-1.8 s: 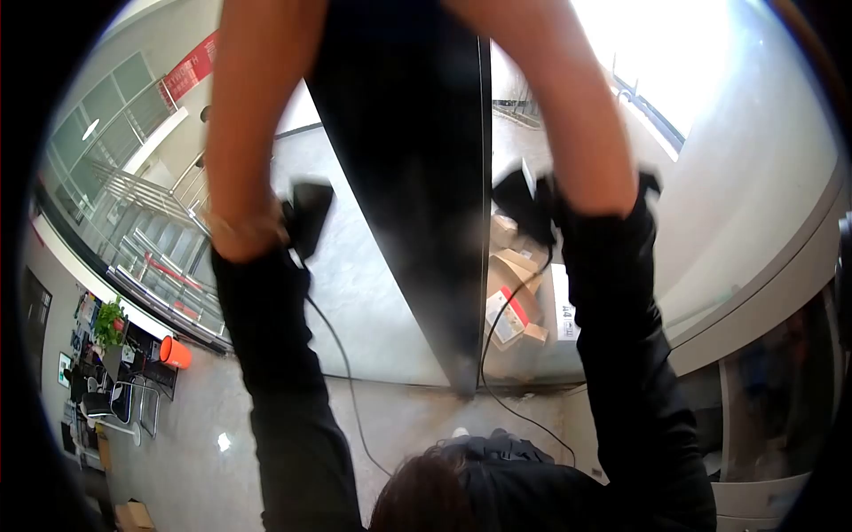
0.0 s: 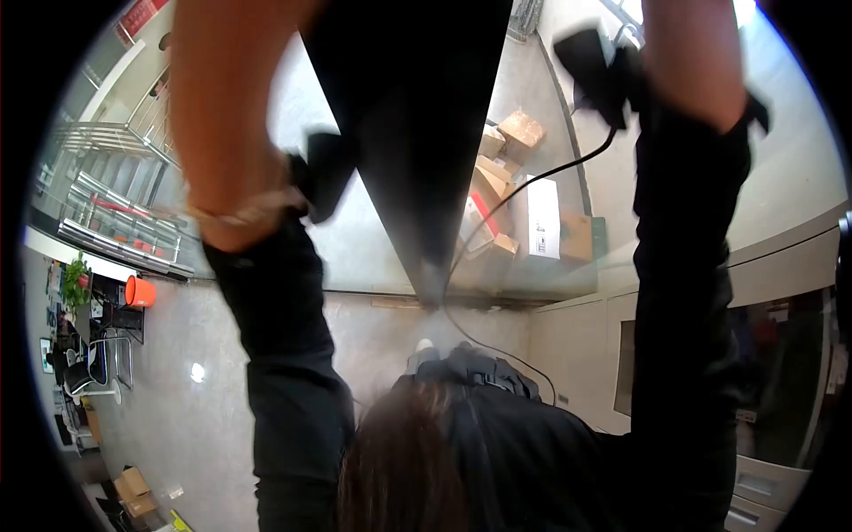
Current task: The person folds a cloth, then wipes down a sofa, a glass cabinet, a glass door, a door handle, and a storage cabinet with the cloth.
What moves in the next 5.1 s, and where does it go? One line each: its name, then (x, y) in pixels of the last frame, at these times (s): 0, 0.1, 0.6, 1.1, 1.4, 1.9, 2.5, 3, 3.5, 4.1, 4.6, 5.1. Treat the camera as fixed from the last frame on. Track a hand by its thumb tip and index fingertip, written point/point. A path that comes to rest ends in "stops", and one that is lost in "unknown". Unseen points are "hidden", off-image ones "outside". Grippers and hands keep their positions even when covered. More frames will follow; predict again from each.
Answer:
blue cloth: hidden hidden (415, 288) (381, 333) (324, 287) (244, 176) (148, 159) (111, 208) (89, 108) (255, 194) (102, 183) (141, 227)

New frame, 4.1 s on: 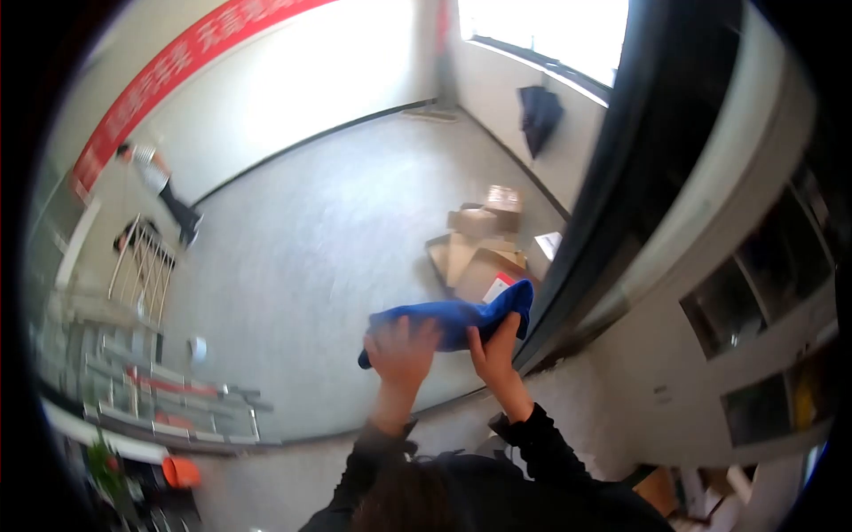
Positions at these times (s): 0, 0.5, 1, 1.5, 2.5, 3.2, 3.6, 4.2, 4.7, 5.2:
blue cloth: (450, 322) (158, 356) (225, 408) (479, 343) (239, 405) (504, 338) (350, 395) (306, 419) (326, 384) (485, 130)
left hand: (435, 327)/(417, 310) (172, 383)/(148, 385) (244, 402)/(218, 409) (475, 382)/(435, 368) (263, 407)/(260, 403) (491, 347)/(498, 341) (349, 405)/(354, 391) (317, 428)/(320, 424) (300, 399)/(286, 402) (524, 176)/(469, 103)
right hand: (465, 324)/(495, 295) (162, 399)/(143, 375) (226, 428)/(211, 425) (494, 339)/(497, 316) (225, 427)/(209, 423) (509, 359)/(492, 356) (354, 417)/(332, 414) (307, 436)/(293, 432) (365, 394)/(353, 380) (585, 124)/(639, 105)

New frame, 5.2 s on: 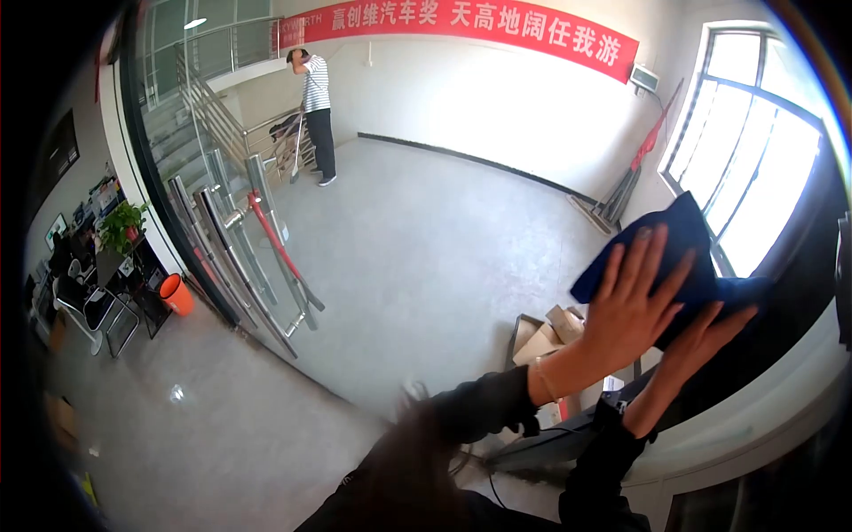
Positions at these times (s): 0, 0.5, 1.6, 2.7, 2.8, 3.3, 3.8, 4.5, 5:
blue cloth: (670, 266) (328, 54) (784, 157) (198, 87) (198, 102) (170, 176) (252, 274) (267, 301) (236, 249)
left hand: (675, 304)/(680, 249) (333, 91)/(280, 60) (785, 186)/(788, 112) (199, 91)/(190, 75) (195, 119)/(186, 104) (148, 185)/(146, 170) (239, 284)/(250, 277) (262, 301)/(276, 301) (225, 252)/(242, 254)
right hand: (717, 297)/(749, 304) (332, 43)/outside (803, 177)/(823, 183) (191, 86)/(191, 60) (191, 113)/(183, 94) (165, 174)/(176, 143) (234, 290)/(247, 266) (247, 300)/(264, 286) (220, 255)/(241, 237)

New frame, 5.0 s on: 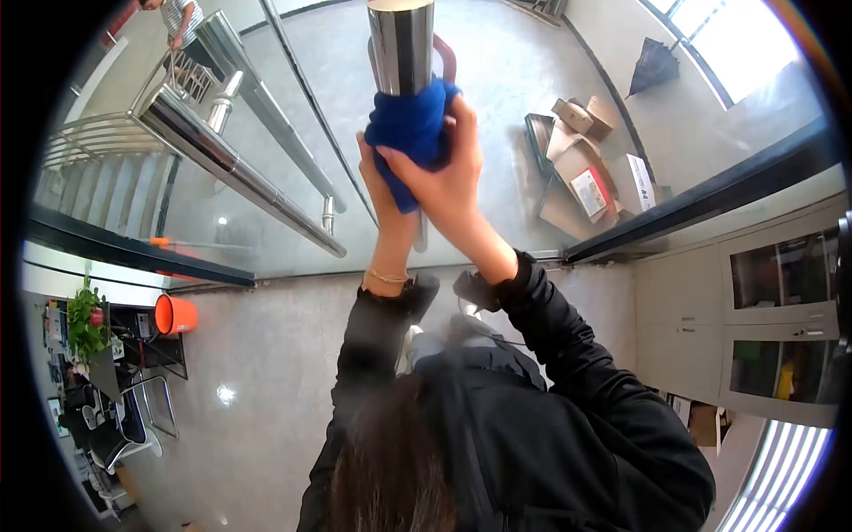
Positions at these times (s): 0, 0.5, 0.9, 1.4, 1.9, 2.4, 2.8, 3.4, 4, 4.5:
blue cloth: (410, 133) (424, 233) (422, 230) (421, 276) (246, 231) (241, 165) (250, 179) (297, 222) (314, 236) (402, 355)
left hand: (370, 153)/(393, 141) (411, 242)/(415, 236) (419, 240)/(418, 239) (410, 283)/(393, 272) (210, 273)/(198, 271) (221, 193)/(219, 159) (229, 202)/(248, 180) (280, 213)/(296, 199) (315, 244)/(312, 226) (332, 386)/(325, 375)
right hand: (384, 159)/(441, 101) (421, 248)/(432, 217) (417, 243)/(429, 215) (434, 275)/(440, 247) (291, 223)/(308, 180) (245, 194)/(260, 152) (243, 206)/(256, 162) (283, 233)/(299, 200) (317, 251)/(332, 236) (403, 363)/(412, 349)

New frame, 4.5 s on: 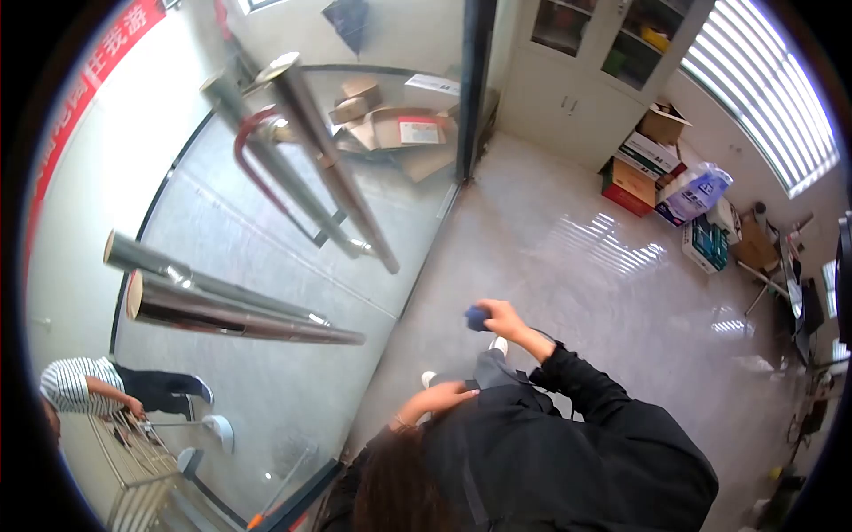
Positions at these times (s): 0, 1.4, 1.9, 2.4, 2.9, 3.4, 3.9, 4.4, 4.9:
blue cloth: (477, 318) (624, 186) (622, 79) (638, 64) outside outside outside outside (685, 31)
left hand: (477, 389)/(463, 397) (508, 201)/(501, 201) (623, 84)/(620, 76) (620, 63)/(619, 63) outside outside outside outside (680, 32)/(679, 25)
right hand: (485, 321)/(476, 307) (635, 189)/(636, 181) (628, 82)/(629, 73) (657, 64)/(654, 63) outside outside unknown

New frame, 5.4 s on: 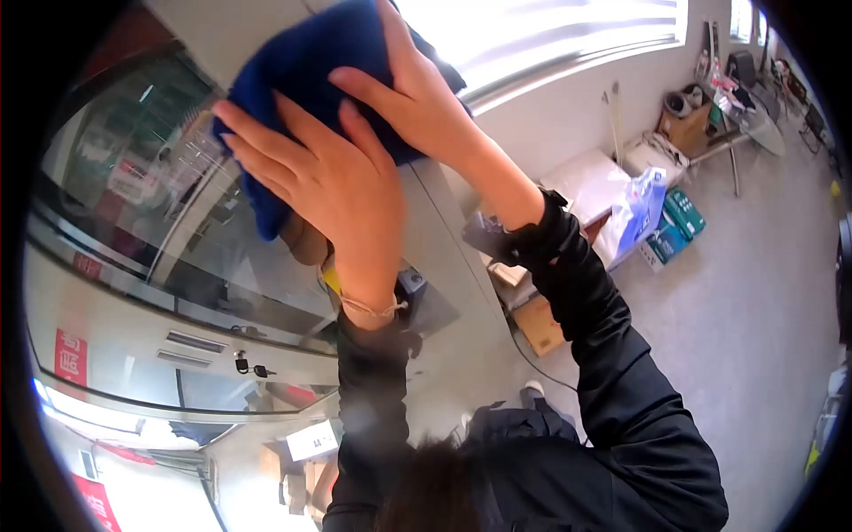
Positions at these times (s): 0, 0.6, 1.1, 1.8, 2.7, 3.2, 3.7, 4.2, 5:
blue cloth: (326, 93) (470, 275) (473, 270) (406, 359) (466, 323) (356, 385) (365, 377) (323, 398) (254, 420)
left hand: (357, 111)/(284, 99) (473, 298)/(458, 290) (468, 289)/(460, 286) (411, 374)/(412, 356) (458, 340)/(451, 329) (363, 400)/(352, 394) (377, 393)/(360, 386) (325, 408)/(317, 405) (259, 420)/(246, 416)
right hand: (337, 94)/(378, 10) (474, 276)/(482, 245) (475, 268)/(478, 239) (419, 354)/(406, 351) (479, 319)/(477, 321) (368, 376)/(363, 380) (383, 369)/(381, 371) (334, 390)/(332, 392) (263, 413)/(263, 411)

